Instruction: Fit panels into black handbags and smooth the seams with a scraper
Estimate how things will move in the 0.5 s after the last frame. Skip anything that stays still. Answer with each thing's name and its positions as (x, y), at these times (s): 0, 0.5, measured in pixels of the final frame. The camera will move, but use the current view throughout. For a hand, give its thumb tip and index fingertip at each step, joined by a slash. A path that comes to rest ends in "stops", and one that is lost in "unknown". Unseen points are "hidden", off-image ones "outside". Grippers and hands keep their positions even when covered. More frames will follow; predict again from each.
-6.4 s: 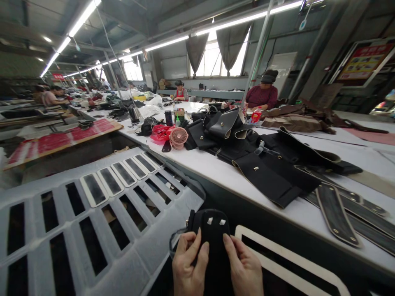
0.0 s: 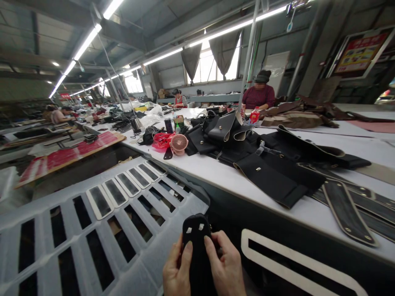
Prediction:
right hand: (206, 238)/(205, 249) (211, 243)/(211, 259)

